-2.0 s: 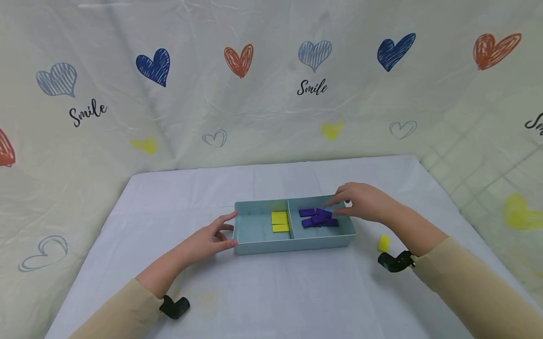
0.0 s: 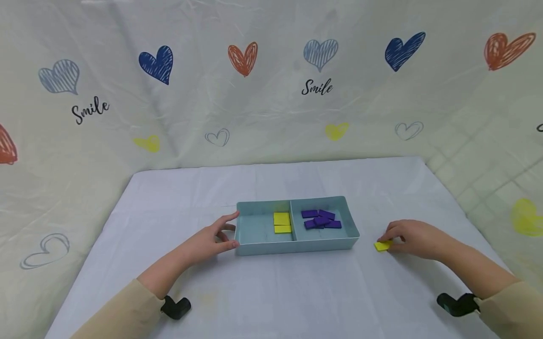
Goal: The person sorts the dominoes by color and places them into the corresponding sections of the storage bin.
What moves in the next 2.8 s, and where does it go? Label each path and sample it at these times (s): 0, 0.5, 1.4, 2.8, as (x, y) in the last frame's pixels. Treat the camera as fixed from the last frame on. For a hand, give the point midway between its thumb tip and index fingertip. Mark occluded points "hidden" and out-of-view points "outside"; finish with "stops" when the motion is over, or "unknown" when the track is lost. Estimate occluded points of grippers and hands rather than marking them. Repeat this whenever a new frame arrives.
yellow domino: (383, 246) (382, 219) (307, 204) (276, 226)
right hand: (393, 251) (392, 225) (315, 209) (285, 227)

